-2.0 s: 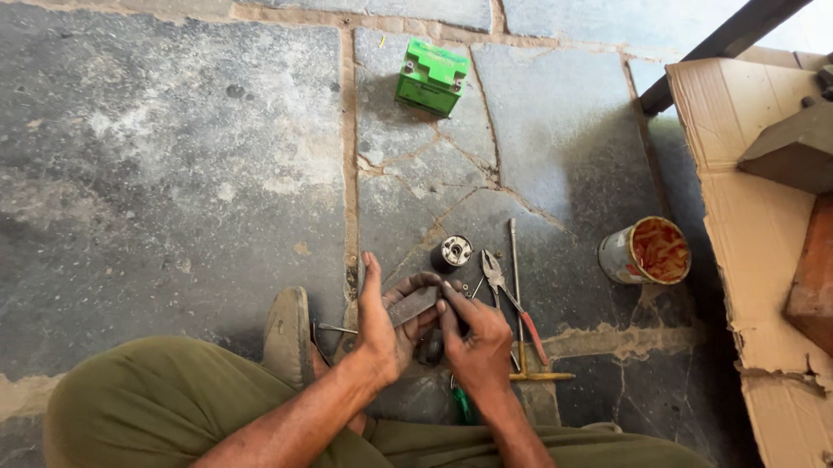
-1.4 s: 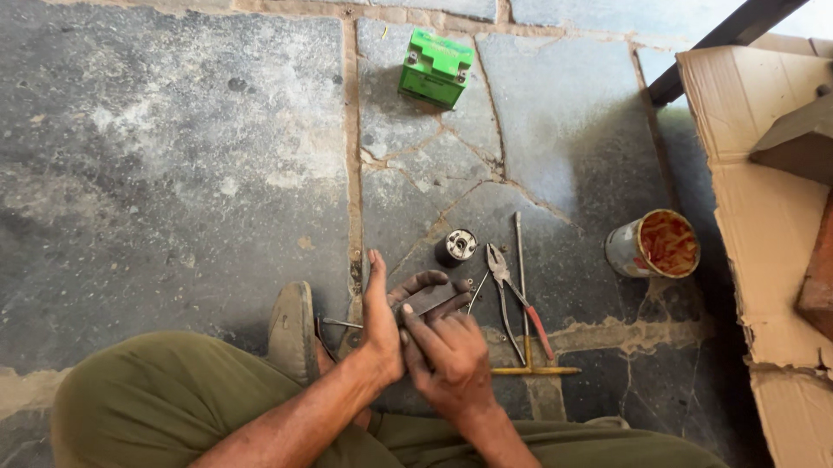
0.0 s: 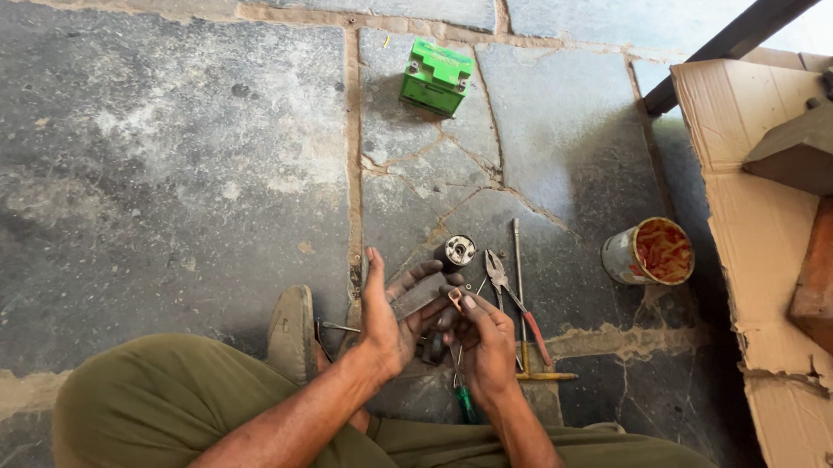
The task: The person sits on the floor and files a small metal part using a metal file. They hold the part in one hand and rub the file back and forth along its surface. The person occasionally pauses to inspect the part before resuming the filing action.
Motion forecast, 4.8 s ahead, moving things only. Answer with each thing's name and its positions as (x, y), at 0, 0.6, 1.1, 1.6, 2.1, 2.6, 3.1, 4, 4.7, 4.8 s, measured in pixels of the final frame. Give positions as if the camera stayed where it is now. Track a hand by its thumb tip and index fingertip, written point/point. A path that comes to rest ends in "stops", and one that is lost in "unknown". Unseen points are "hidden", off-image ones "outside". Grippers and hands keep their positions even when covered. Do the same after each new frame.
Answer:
flat grey metal file: (419, 296) (419, 297) (429, 299) (436, 302) (440, 300) (425, 316) (424, 309) (419, 310) (441, 303) (422, 315)
small copper part: (454, 298) (453, 300) (469, 295) (475, 290) hidden hidden hidden hidden hidden hidden
left hand: (364, 255)/(436, 270) (367, 251)/(441, 269) (394, 251)/(454, 269) (400, 255)/(451, 282) (403, 263)/(446, 292) (400, 266)/(446, 295) (396, 263)/(451, 294) (389, 254)/(450, 289) stops
right hand: (470, 301)/(448, 292) (471, 300)/(441, 293) (484, 299)/(458, 284) (490, 298)/(473, 281) (429, 320)/(430, 291) (439, 316)/(439, 289) (434, 317)/(433, 288) (433, 322)/(431, 289) (424, 329)/(420, 301) (438, 317)/(434, 290)

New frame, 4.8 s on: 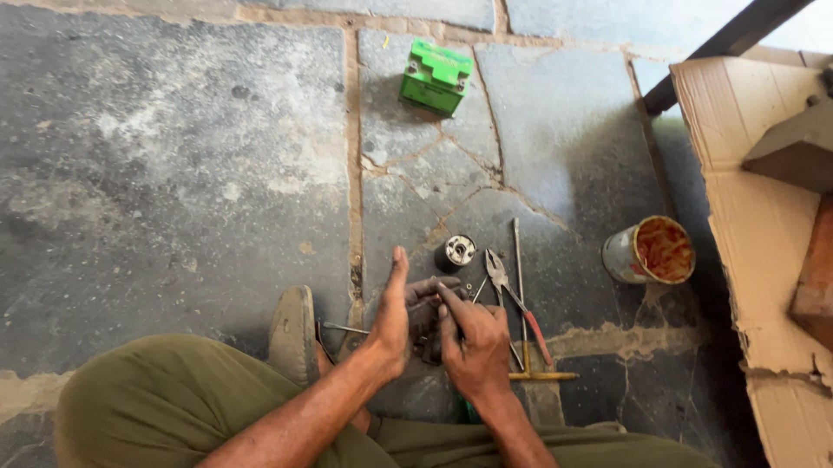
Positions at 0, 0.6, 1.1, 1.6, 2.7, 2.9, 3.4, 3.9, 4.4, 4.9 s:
flat grey metal file: (424, 312) (431, 296) stops
small copper part: hidden (460, 296) (457, 293) (445, 305) (430, 302) (427, 301) hidden hidden hidden hidden
left hand: (394, 249)/(456, 284) (386, 245)/(452, 272) (391, 249)/(453, 274) (379, 247)/(449, 271) (407, 246)/(447, 267) (400, 250)/(444, 267) (391, 247)/(449, 274) (377, 250)/(449, 277) (370, 253)/(448, 274) (371, 257)/(444, 275)
right hand: (440, 314)/(437, 287) (465, 299)/(464, 280) (470, 295)/(473, 288) (455, 297)/(452, 296) (434, 314)/(444, 291) (430, 317)/(432, 294) (419, 322)/(422, 303) (433, 320)/(433, 298) (424, 330)/(424, 303) (440, 316)/(444, 292)

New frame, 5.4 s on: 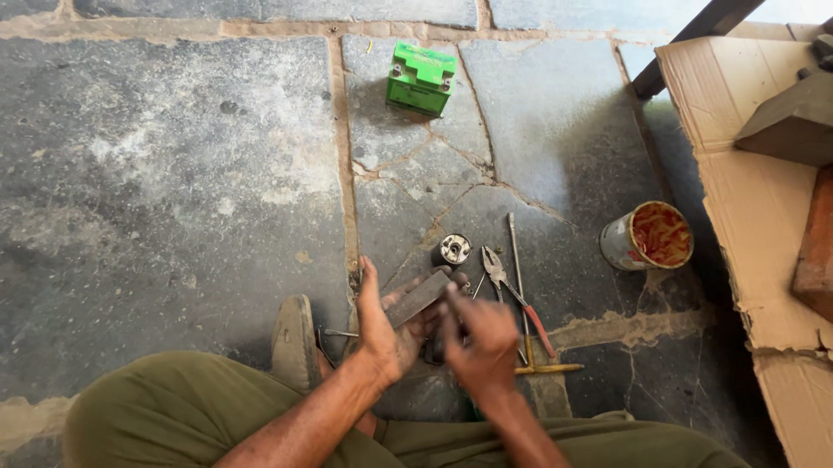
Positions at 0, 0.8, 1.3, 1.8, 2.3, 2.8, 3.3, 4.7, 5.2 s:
right hand: (438, 316)/(440, 291) (424, 321)/(426, 299) (423, 332)/(421, 305) (440, 312)/(443, 292) (425, 325)/(424, 301) (423, 331)/(421, 305) (438, 312)/(440, 294) (458, 299)/(442, 292) (431, 313)/(436, 288)

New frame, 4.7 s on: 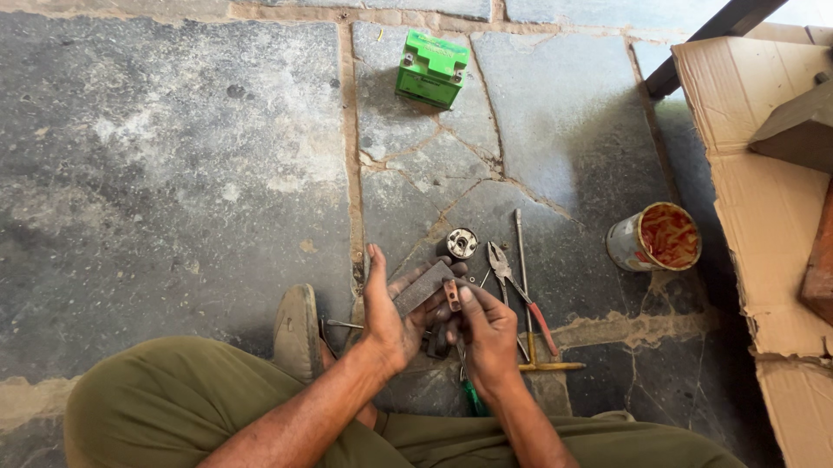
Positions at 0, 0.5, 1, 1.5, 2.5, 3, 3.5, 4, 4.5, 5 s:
left hand: (368, 246)/(447, 267) (362, 251)/(445, 265) (364, 250)/(444, 272) (363, 256)/(426, 273) (355, 253)/(444, 264) (365, 255)/(442, 267) (362, 260)/(444, 271) (390, 251)/(452, 272) (398, 256)/(442, 263) (369, 243)/(453, 257)
right hand: (465, 293)/(448, 285) (438, 306)/(443, 281) (442, 306)/(448, 285) (447, 297)/(446, 281) (439, 310)/(442, 284) (434, 314)/(437, 287) (430, 317)/(432, 291) (434, 312)/(439, 284) (437, 311)/(446, 282) (436, 318)/(437, 289)

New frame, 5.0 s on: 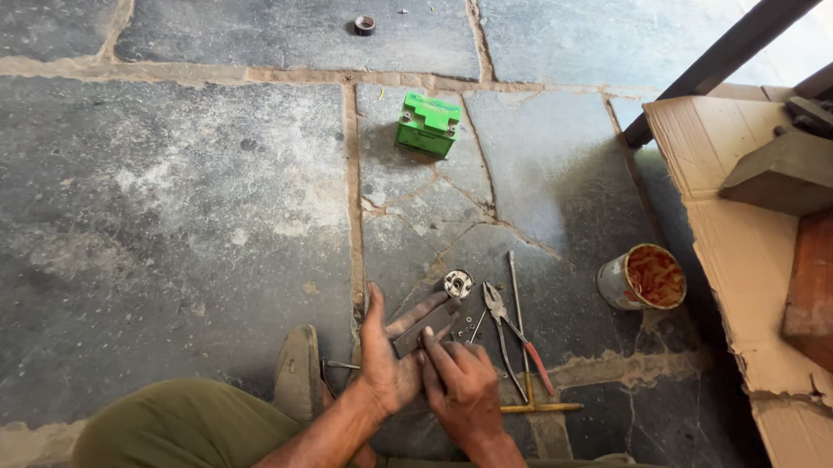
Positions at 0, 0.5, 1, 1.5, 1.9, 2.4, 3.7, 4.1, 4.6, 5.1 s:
flat grey metal file: (426, 329) (427, 334) (430, 345) (438, 341) (435, 339) (433, 353) (438, 346) (438, 344) (431, 354) (421, 348)
left hand: (366, 286)/(445, 298) (373, 291)/(454, 302) (385, 301)/(454, 307) (387, 302)/(455, 311) (385, 301)/(456, 311) (392, 307)/(460, 319) (386, 302)/(461, 317) (386, 304)/(461, 319) (386, 304)/(460, 321) (376, 298)/(454, 310)
right hand: (430, 357)/(431, 330) (434, 354)/(435, 331) (437, 351)/(439, 333) (436, 356)/(438, 338) (437, 357)/(436, 338) (444, 347)/(447, 334) (431, 368)/(431, 352) (428, 368)/(426, 349) (444, 350)/(444, 334) (444, 350)/(436, 329)

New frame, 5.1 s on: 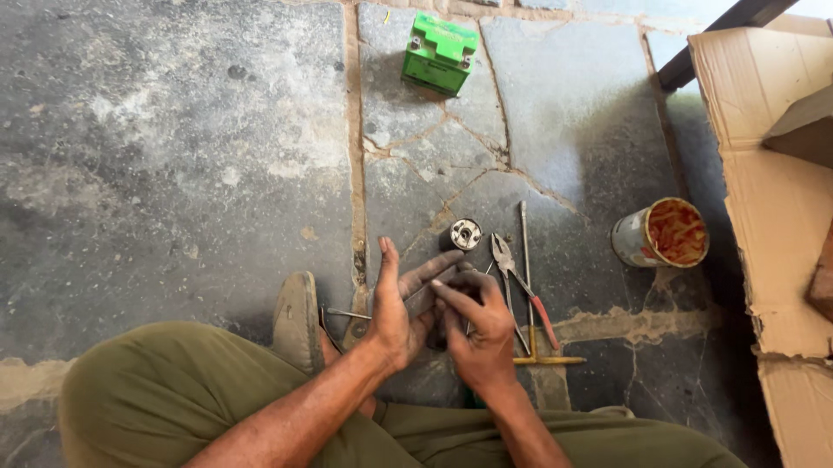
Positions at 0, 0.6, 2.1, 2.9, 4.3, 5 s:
flat grey metal file: (424, 296) (429, 284) (433, 294) stops
right hand: (449, 299)/(441, 277) (436, 302)/(444, 279) (436, 306)/(440, 283) (426, 311)/(435, 290) (429, 316)/(443, 287) (431, 306)/(445, 279)

